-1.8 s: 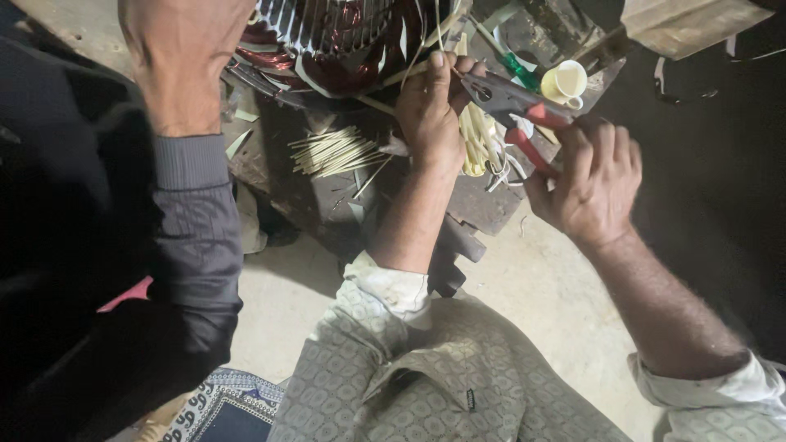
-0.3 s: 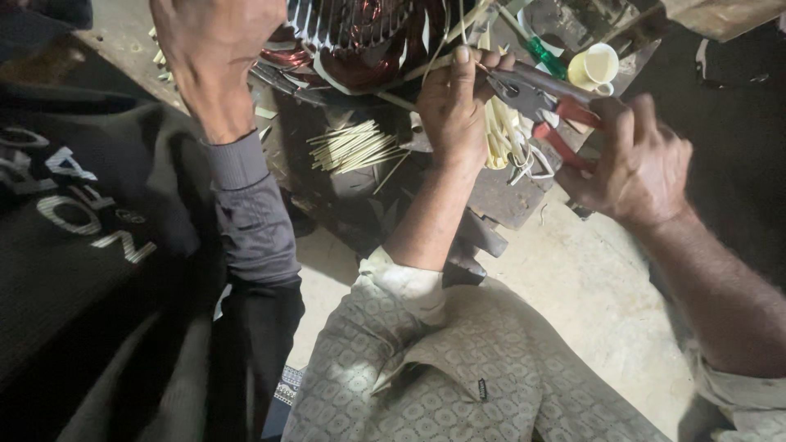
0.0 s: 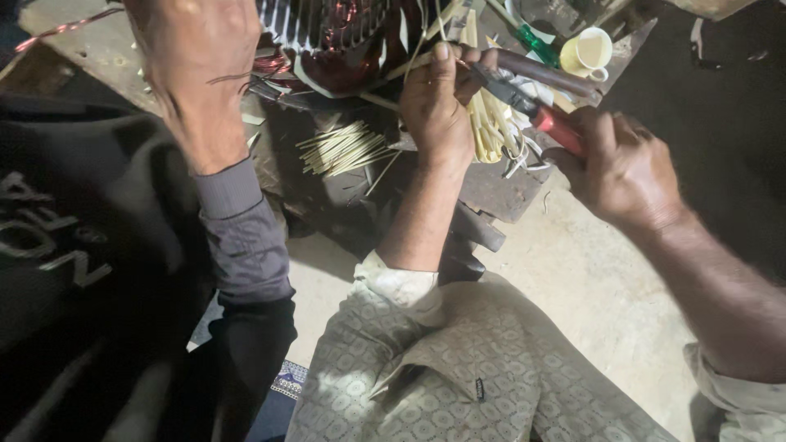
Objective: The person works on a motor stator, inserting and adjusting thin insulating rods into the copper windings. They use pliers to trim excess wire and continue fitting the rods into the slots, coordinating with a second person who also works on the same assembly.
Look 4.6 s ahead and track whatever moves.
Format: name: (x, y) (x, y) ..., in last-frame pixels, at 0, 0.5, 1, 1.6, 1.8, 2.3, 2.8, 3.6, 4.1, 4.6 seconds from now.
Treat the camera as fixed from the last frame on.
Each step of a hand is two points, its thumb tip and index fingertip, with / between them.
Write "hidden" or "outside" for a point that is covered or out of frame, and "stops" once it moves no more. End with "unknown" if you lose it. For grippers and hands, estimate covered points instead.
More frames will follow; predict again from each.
red-handled pliers: (536, 113) (529, 106) (513, 104) outside outside outside outside outside outside outside
left hand: (441, 51)/(459, 55) (441, 49)/(457, 53) (417, 42)/(431, 42) outside outside outside outside outside outside outside
right hand: (555, 153)/(574, 119) (552, 147)/(596, 86) (544, 143)/(541, 134) (650, 6)/outside outside outside outside outside (634, 42)/outside outside

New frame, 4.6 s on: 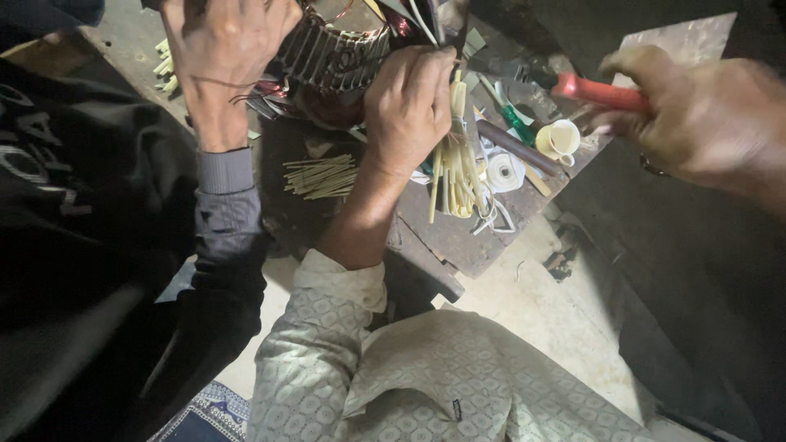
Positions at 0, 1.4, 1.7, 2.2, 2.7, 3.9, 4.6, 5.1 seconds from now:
red-handled pliers: (567, 86) (545, 58) (543, 71) (462, 181) (382, 141) (386, 114) (386, 111) (399, 109)
left hand: (445, 65)/(446, 53) (442, 71)/(438, 70) (439, 66)/(437, 61) (450, 60)/(447, 42) (351, 69)/(355, 57) (354, 72)/(360, 61) (371, 72)/(369, 66) (374, 74)/(368, 72)
right hand: (601, 114)/(620, 62) (606, 90)/(620, 33) (605, 100)/(610, 97) (477, 220)/(449, 205) (397, 176)/(376, 168) (396, 152)/(378, 144) (394, 139)/(376, 157) (397, 154)/(395, 157)

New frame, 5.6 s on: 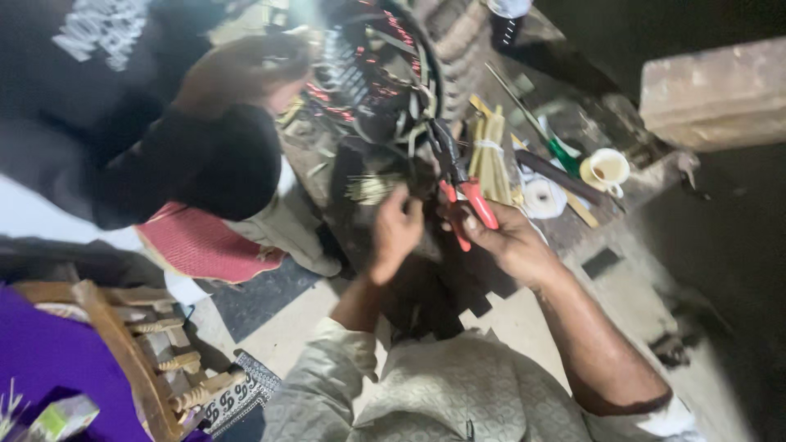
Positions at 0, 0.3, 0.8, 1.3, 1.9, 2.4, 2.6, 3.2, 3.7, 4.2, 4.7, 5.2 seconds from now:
red-handled pliers: (458, 184) (427, 182) (426, 167) (405, 140) (385, 114) (390, 176) (391, 182) (461, 238) (530, 202) (502, 151) (489, 146) (486, 149)
left hand: (416, 197)/(417, 191) (424, 221)/(425, 210) (347, 147)/(343, 136) (321, 82)/(345, 66) (314, 57)/(338, 51) (317, 90)/(335, 95) (308, 74)/(327, 77) (386, 167)/(395, 166) (453, 144)/(462, 152) (455, 158)/(453, 158) (453, 163)/(449, 157) (446, 155)/(452, 157)
right hand: (467, 224)/(451, 210) (436, 216)/(423, 202) (424, 209)/(421, 194) (407, 185)/(424, 183) (393, 161)/(411, 162) (391, 213)/(412, 201) (396, 222)/(415, 214) (465, 274)/(461, 256) (529, 243)/(526, 220) (532, 177)/(526, 169) (520, 166)/(503, 158) (509, 174)/(516, 166)

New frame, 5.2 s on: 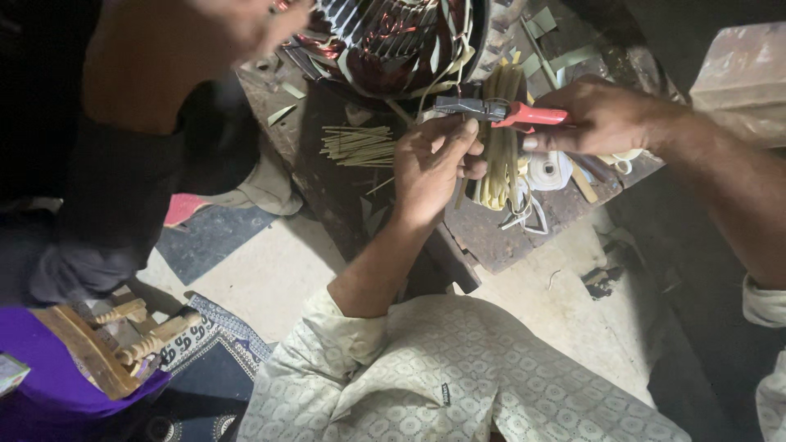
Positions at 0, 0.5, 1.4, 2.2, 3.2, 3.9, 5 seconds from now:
red-handled pliers: (506, 113) (501, 112) (481, 221) (454, 169) (457, 200) (488, 261) (436, 241)
left hand: (469, 125)/(473, 127) (465, 120)/(477, 122) (428, 178)/(431, 176) (421, 166)/(420, 162) (415, 203)/(415, 193) (434, 218)/(426, 209) (435, 165)/(443, 172)
right hand: (532, 149)/(536, 136) (533, 142)/(529, 119) (486, 253)/(478, 226) (472, 200)/(455, 175) (477, 230)/(489, 223) (480, 292)/(484, 283) (442, 270)/(424, 268)

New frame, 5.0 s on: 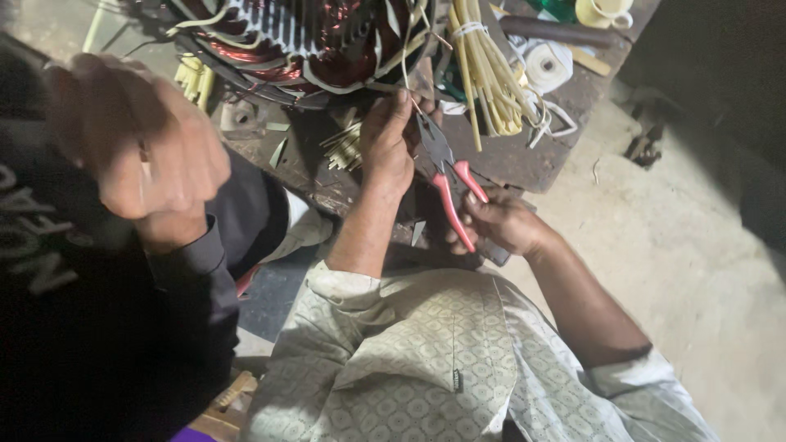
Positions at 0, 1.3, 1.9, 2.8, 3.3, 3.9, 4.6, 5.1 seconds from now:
red-handled pliers: (448, 172) (511, 174) stops
short cream insulating sleeve: hidden (407, 141) (434, 124) (430, 126) (430, 120) (427, 114) (416, 112) (407, 102)
left hand: (403, 90)/(415, 94) (404, 177)/(405, 149) (408, 100)/(422, 102) (413, 107)/(417, 103) (414, 106)/(420, 103) (412, 105)/(417, 102) (396, 99)/(399, 89) (389, 107)/(395, 88)
right hand: (468, 197)/(451, 207) (431, 179)/(423, 152) (443, 135)/(450, 130) (437, 136)/(437, 138) (443, 127)/(432, 136) (434, 124)/(441, 123) (419, 125)/(428, 121) (411, 112)/(418, 113)

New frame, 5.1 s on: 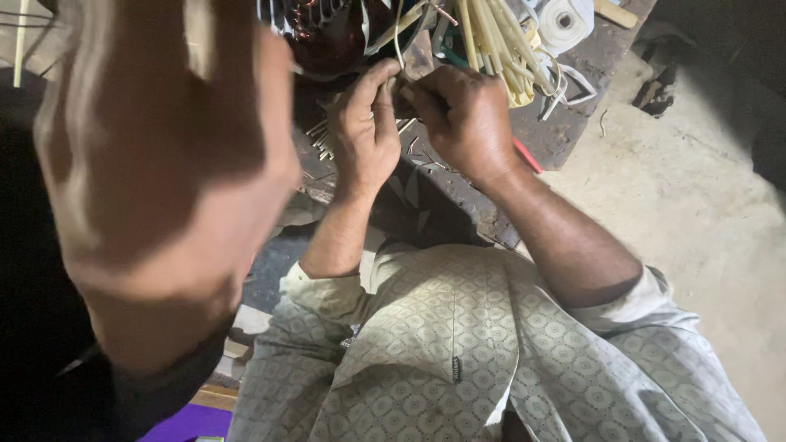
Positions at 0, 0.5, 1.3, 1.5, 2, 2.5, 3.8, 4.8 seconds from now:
red-handled pliers: (522, 150) (485, 134) (492, 141) stops
large scissors with white handles: (562, 79) (562, 79) (530, 35) (532, 33) (536, 31) (529, 25) (491, 83) (590, 87)
short cream insulating sleeve: (407, 81) (446, 141) (419, 96) (416, 96) (425, 95) (420, 96) (417, 91) (403, 61)
left hand: (386, 88)/(392, 65) (429, 116)/(419, 103) (424, 100)/(416, 87) (420, 99)/(413, 88) (433, 92)/(424, 81) (424, 99)/(415, 88) (420, 90)/(418, 79) (457, 41)/(471, 20)
right hand: (412, 93)/(420, 93) (490, 172)/(504, 143) (538, 81)/(521, 43) (533, 80)/(517, 41) (527, 70)/(530, 32) (523, 85)/(543, 32) (524, 128)/(523, 80) (590, 136)/(606, 112)

